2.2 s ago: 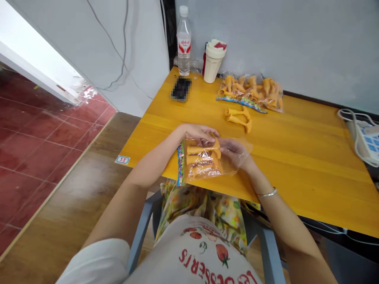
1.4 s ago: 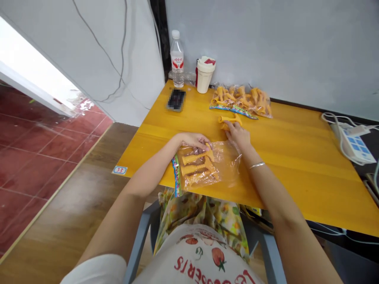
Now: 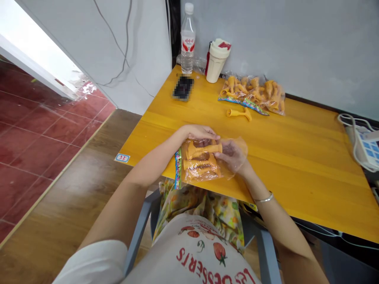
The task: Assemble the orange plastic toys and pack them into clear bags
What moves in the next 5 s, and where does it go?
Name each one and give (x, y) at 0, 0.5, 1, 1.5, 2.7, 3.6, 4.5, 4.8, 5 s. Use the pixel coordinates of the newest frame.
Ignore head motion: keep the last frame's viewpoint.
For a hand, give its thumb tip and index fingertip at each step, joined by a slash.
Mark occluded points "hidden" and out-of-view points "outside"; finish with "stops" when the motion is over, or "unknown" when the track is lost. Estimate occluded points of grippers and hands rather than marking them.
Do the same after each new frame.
clear bag with colorful header: (207, 161) (207, 162) (209, 161) (207, 162) (205, 161) (203, 165) (218, 158) (253, 147) (242, 151)
orange T-shaped plastic toy: (239, 114) (239, 114) (236, 118) (249, 156) (225, 162) (216, 165) (224, 158) hidden hidden
left hand: (222, 140)/(217, 146) (213, 152)/(220, 149) (214, 152)/(220, 149) (214, 151)/(219, 148) (212, 152)/(219, 149) (213, 154)/(221, 150) (224, 152)/(230, 142) (241, 143)/(238, 139) (222, 155)/(219, 156)
right hand: (216, 153)/(220, 147) (234, 138)/(235, 139) (233, 123)/(232, 113) (263, 150)/(264, 144) (241, 161)/(243, 154) (229, 168)/(232, 160) (252, 178)/(245, 156) (261, 154)/(260, 150) (253, 165)/(247, 167)

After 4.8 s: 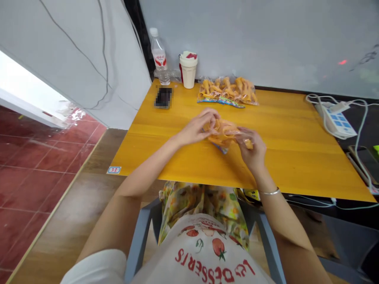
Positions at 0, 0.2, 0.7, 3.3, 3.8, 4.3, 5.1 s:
clear bag with colorful header: (225, 135) (220, 141) (220, 143) (270, 99) (276, 97) stops
clear bag with colorful header: (247, 92) (247, 92) (247, 92) (247, 92) (249, 89) (265, 87) (256, 97)
left hand: (216, 133)/(213, 131) (206, 149)/(203, 150) (203, 158)/(204, 159) (228, 137)/(224, 139) (229, 136)/(226, 137) stops
right hand: (236, 140)/(235, 137) (233, 152)/(230, 155) (229, 164)/(229, 167) (278, 89)/(284, 87) (248, 99)/(247, 88) (284, 79)/(276, 85) (254, 80)/(254, 79)

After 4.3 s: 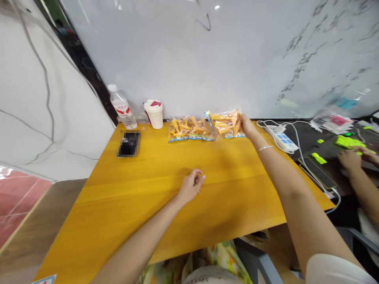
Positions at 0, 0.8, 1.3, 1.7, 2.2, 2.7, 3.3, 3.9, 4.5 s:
clear bag with colorful header: (178, 129) (178, 129) (178, 129) (178, 129) (178, 129) (179, 131) (159, 161) (176, 165) (178, 165)
clear bag with colorful header: (224, 122) (219, 128) (218, 127) (223, 128) stops
left hand: (205, 176)/(203, 175) (204, 177)/(203, 175) (204, 177)/(203, 175) (203, 174)/(201, 172) (178, 148)/(176, 141) (169, 143)/(168, 140) (132, 153)/(134, 159) (161, 157)/(155, 152) (164, 158)/(162, 155)
right hand: (236, 117)/(231, 120) (214, 115)/(214, 114) (211, 134)/(212, 126) (200, 145)/(200, 135) (196, 165)/(194, 155) (197, 163)/(195, 155) (202, 158)/(198, 155) (200, 159)/(200, 157) (197, 161)/(195, 159)

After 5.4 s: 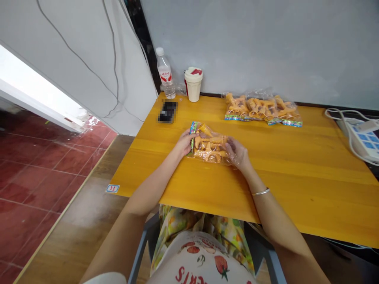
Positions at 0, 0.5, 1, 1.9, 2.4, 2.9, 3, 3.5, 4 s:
clear bag with colorful header: (211, 145) (212, 148) (212, 148) (212, 149) (214, 148) (212, 145) (207, 142) (181, 121) (176, 119)
orange T-shaped plastic toy: hidden hidden hidden hidden hidden hidden (227, 159) (229, 171) (229, 171)
left hand: (201, 134)/(198, 129) (199, 129)/(198, 128) (199, 130)/(197, 127) (196, 129)/(194, 125) (200, 128)/(200, 133) (192, 130)/(191, 137) (187, 128)/(186, 135) (152, 121)/(155, 125) (162, 118)/(159, 118)

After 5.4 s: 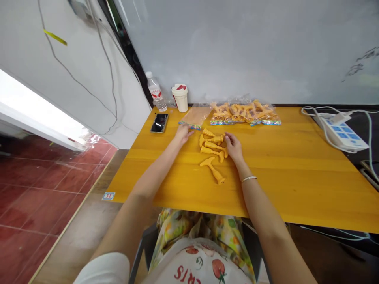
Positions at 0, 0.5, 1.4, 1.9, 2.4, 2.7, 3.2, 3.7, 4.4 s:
orange T-shaped plastic toy: (213, 139) (214, 139) (212, 134) (213, 135) (204, 138) (196, 142) stops
orange T-handle corkscrew piece: hidden hidden hidden hidden (212, 144) (207, 148) (199, 142) (198, 156) (239, 136)
orange plastic sleeve: hidden hidden hidden hidden (206, 144) (194, 149) (187, 146) (189, 149) (183, 140)
right hand: (226, 136)/(224, 133) (224, 136)/(222, 134) (225, 135)/(222, 138) (217, 140)/(215, 141) (215, 140)/(213, 136) (209, 149)/(208, 148) (211, 144)/(206, 138) (200, 159)/(199, 156) (239, 134)/(245, 129)

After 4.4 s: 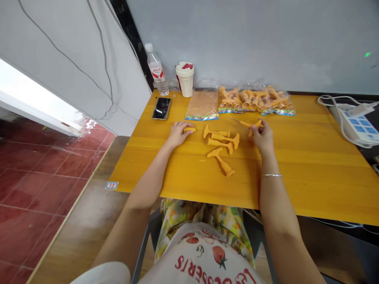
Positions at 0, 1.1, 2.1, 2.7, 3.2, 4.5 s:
orange T-shaped plastic toy: (221, 162) (221, 162) (221, 162) (221, 162) (221, 162) (224, 176)
orange T-shaped plastic toy: (216, 133) (216, 133) (216, 133) (210, 135) (216, 130) (210, 142)
orange T-handle corkscrew piece: (251, 126) (244, 131) stops
orange T-shaped plastic toy: (226, 139) (225, 140) (218, 148) (214, 148) stops
orange T-shaped plastic toy: (220, 144) (220, 144) (214, 154) (210, 152) (213, 151) (204, 154)
left hand: (193, 131)/(193, 128) (196, 132)/(195, 123) (212, 149)/(214, 143) (208, 154)/(214, 145) (213, 148)/(213, 139) (223, 183)/(231, 177)
right hand: (251, 124)/(256, 119) (228, 134)/(225, 128) (224, 136)/(220, 132) (219, 140)/(218, 133) (224, 133)/(228, 133) (227, 131)/(225, 130)

